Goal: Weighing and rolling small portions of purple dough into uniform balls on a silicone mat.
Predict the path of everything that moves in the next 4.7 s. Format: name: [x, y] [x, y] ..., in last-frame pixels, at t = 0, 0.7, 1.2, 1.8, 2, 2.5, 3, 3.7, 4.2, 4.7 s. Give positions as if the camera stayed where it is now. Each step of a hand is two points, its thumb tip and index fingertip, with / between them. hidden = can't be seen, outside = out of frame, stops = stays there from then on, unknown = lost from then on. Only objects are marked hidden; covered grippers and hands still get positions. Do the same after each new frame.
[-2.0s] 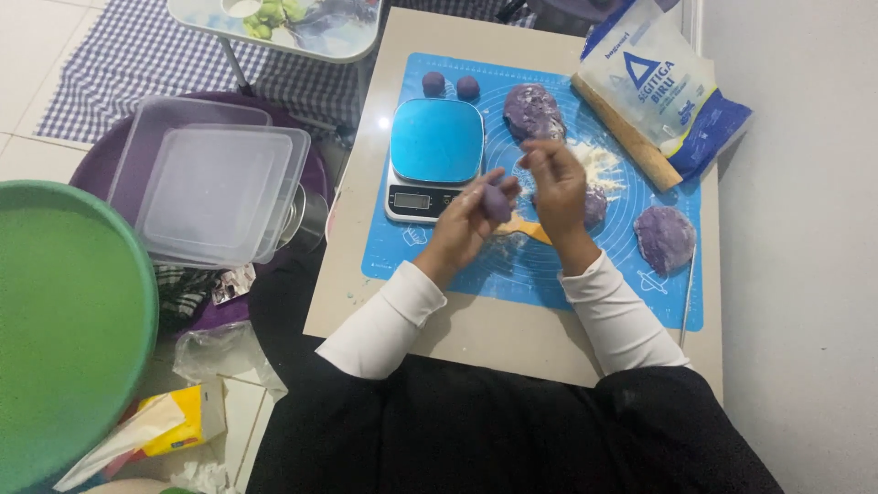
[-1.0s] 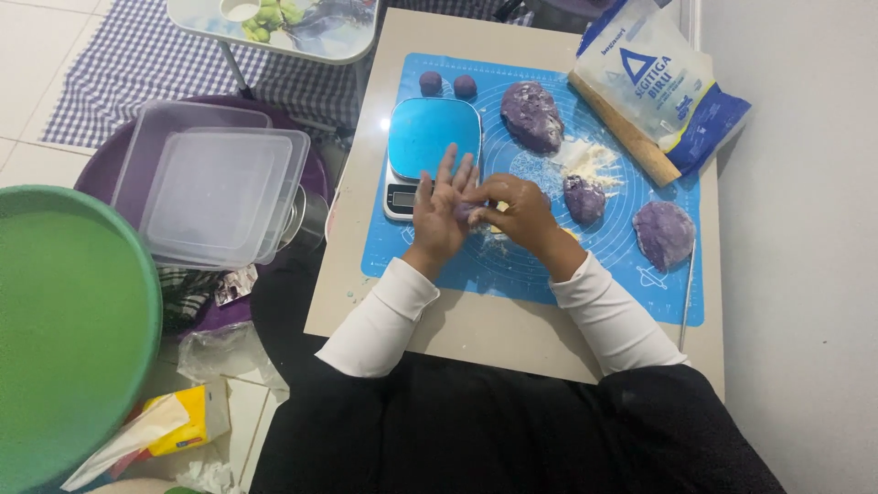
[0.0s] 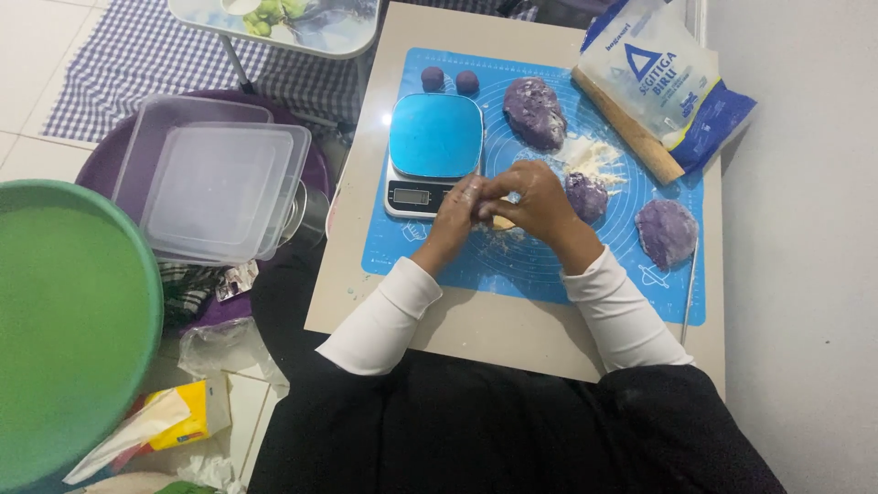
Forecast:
left hand: [475, 178]/[495, 179] [482, 183]/[489, 169] [458, 178]/[477, 164] [482, 187]/[492, 172] [482, 196]/[498, 190] [495, 214]/[509, 201] [471, 184]/[479, 197] [458, 174]/[501, 167] [459, 177]/[478, 180] [462, 178]/[498, 173]
right hand: [482, 203]/[482, 189] [505, 180]/[485, 155] [597, 173]/[577, 159] [537, 176]/[527, 165] [500, 207]/[488, 197] [504, 208]/[492, 195] [495, 196]/[492, 185] [457, 217]/[456, 177] [464, 225]/[470, 175] [469, 208]/[467, 168]

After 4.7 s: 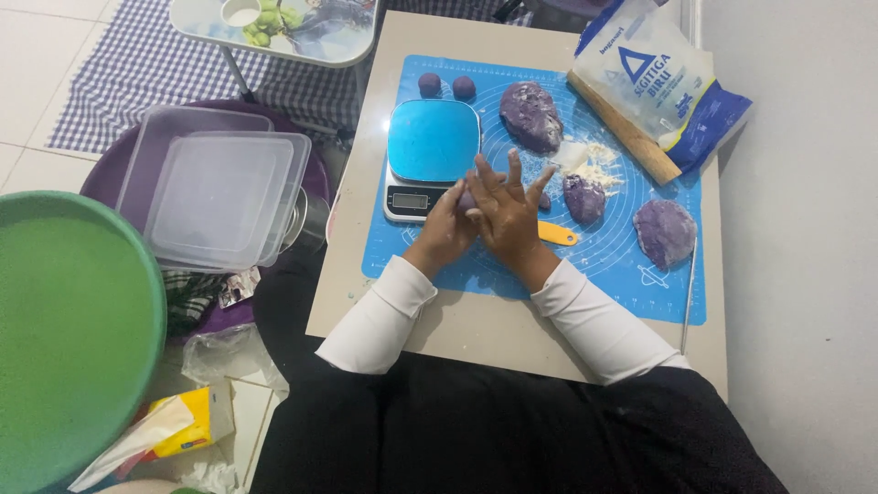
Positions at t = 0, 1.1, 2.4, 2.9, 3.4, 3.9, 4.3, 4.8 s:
purple dough ball: [468, 202] [460, 189] [459, 129] [430, 71] [422, 50] stops
orange plastic dough scraper: [545, 231] [545, 231] [545, 231] [545, 231] [545, 231] [532, 217] [557, 227] [633, 177]
left hand: [458, 180]/[494, 175] [450, 179]/[464, 173] [407, 173]/[397, 136] [410, 173]/[390, 139] [442, 171]/[456, 170] [492, 216]/[478, 228] [479, 195]/[496, 189] [517, 223]/[498, 230]
right hand: [466, 209]/[464, 170] [461, 206]/[475, 167] [459, 132]/[459, 121] [438, 66]/[426, 63] [544, 40]/[544, 64] [546, 232]/[556, 217] [574, 252]/[576, 236] [637, 164]/[645, 162]

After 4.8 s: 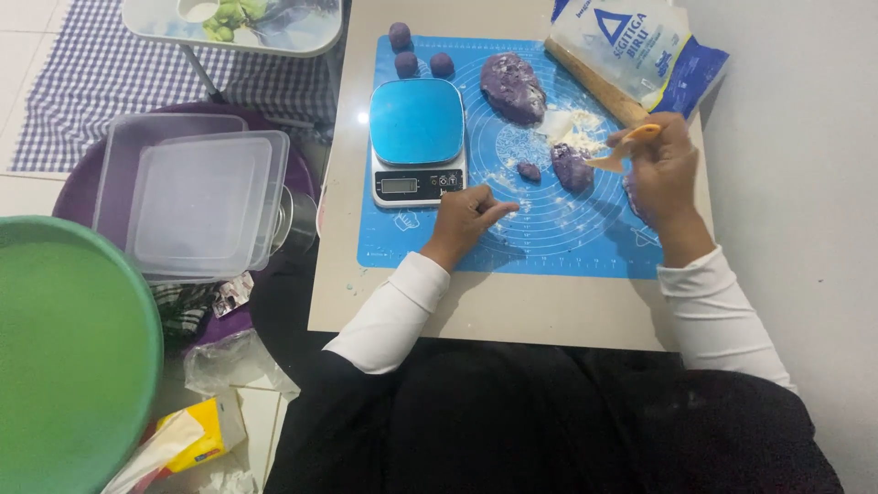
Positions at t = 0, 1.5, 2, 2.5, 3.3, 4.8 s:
orange plastic dough scraper: [624, 147] [571, 159] [605, 186] [595, 203] stops
small floured purple dough portion: hidden [563, 200] [563, 200] [549, 214] [602, 124] [481, 184]
left hand: [513, 205]/[494, 214] [497, 200]/[502, 203] [489, 191]/[486, 214] [483, 191]/[494, 208] [491, 192]/[500, 205] [474, 184]/[476, 186]
right hand: [628, 133]/[636, 131] [571, 148]/[573, 149] [605, 171]/[623, 144] [542, 216]/[537, 203] [602, 127]/[601, 123] [487, 196]/[496, 166]

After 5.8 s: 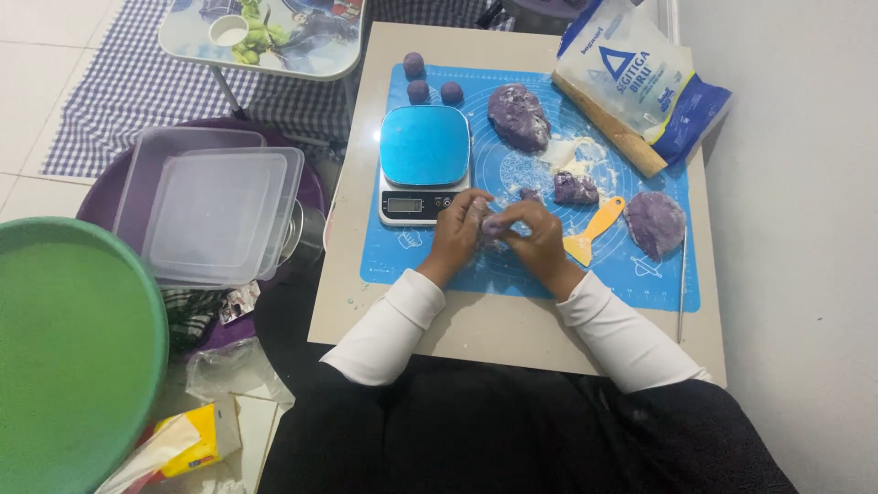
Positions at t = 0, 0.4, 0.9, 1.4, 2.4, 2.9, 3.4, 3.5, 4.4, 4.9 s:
small floured purple dough portion: [492, 225] [491, 210] [491, 210] [484, 208] [503, 220] [503, 221] [500, 212] [499, 214] [496, 222] [510, 215]
left hand: [480, 202]/[493, 200] [499, 216]/[501, 197] [493, 209]/[495, 190] [484, 203]/[492, 193] [492, 224]/[519, 211] [492, 209]/[507, 204] [505, 220]/[511, 207] [499, 216]/[508, 212] [495, 216]/[509, 200] [510, 223]/[508, 202]
right hand: [489, 229]/[498, 221] [496, 219]/[502, 213] [497, 215]/[501, 212] [488, 223]/[492, 204] [491, 221]/[502, 208] [500, 217]/[502, 218] [507, 215]/[506, 183] [505, 217]/[501, 195] [485, 231]/[492, 197] [510, 210]/[506, 204]

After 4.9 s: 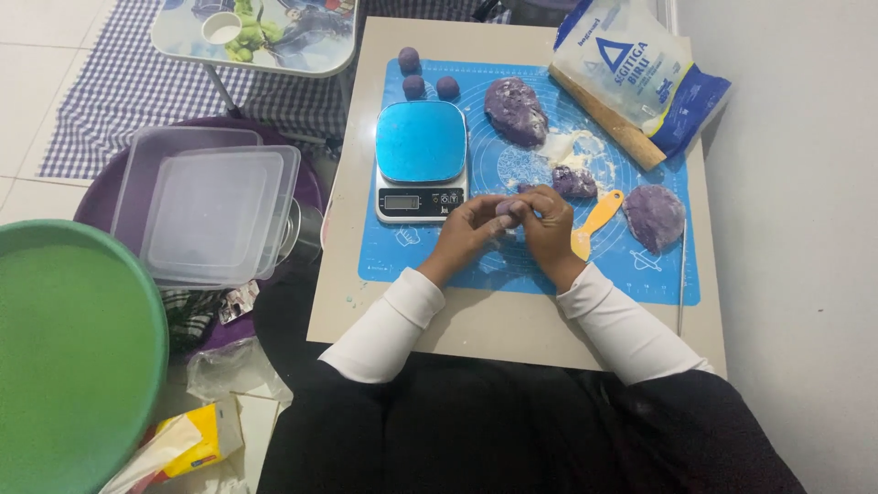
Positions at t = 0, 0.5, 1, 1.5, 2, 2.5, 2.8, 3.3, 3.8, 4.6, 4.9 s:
small floured purple dough portion: [509, 210] [493, 207] [484, 210] [486, 206] [492, 207] [492, 214] [498, 218] [493, 214] [494, 211] [481, 204] [492, 216]
left hand: [509, 219]/[507, 197] [495, 208]/[500, 190] [489, 211]/[502, 194] [492, 224]/[496, 185] [493, 223]/[502, 187] [497, 223]/[495, 185] [506, 223]/[508, 206] [495, 217]/[503, 193] [494, 208]/[499, 201] [477, 213]/[492, 195] [486, 227]/[509, 204]
right hand: [509, 205]/[505, 199] [497, 209]/[498, 199] [576, 148]/[565, 146] [601, 175]/[579, 166] [524, 200]/[518, 194] [499, 222]/[493, 210] [506, 209]/[502, 213] [497, 216]/[495, 206] [510, 209]/[514, 193] [494, 219]/[486, 211] [488, 228]/[497, 222]

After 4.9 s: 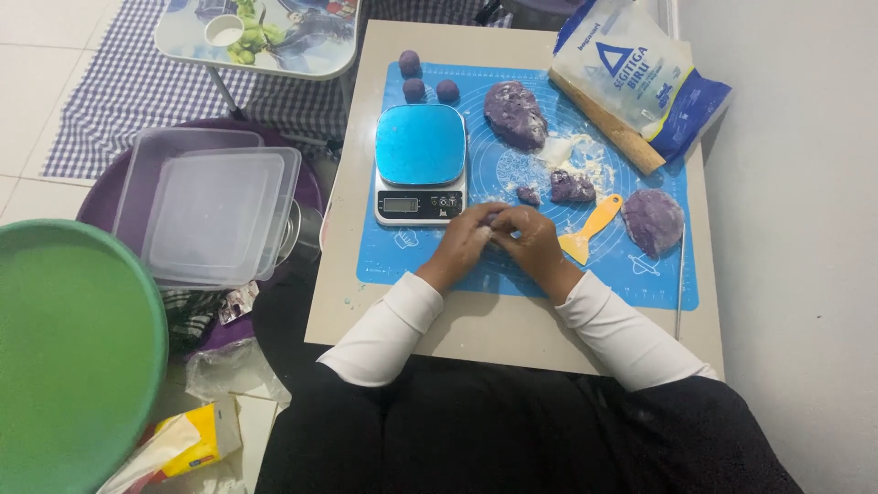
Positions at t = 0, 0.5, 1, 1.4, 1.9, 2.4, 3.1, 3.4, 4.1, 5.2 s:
small floured purple dough portion: [490, 220] [502, 217] [492, 222] [496, 215] [488, 228] [498, 242] [511, 245] [487, 237] [487, 220] [499, 214]
left hand: [484, 231]/[507, 207] [490, 223]/[513, 205] [491, 236]/[509, 202] [493, 221]/[498, 193] [479, 224]/[507, 205] [503, 230]/[502, 254] [507, 234]/[528, 219] [488, 214]/[508, 202] [479, 211]/[494, 196] [482, 207]/[497, 207]
right hand: [486, 231]/[495, 225] [501, 212]/[509, 215] [495, 213]/[498, 204] [502, 210]/[501, 213] [485, 227]/[502, 212] [545, 213]/[512, 203] [521, 276]/[526, 183] [490, 276]/[499, 203] [474, 239]/[480, 207] [489, 222]/[495, 201]

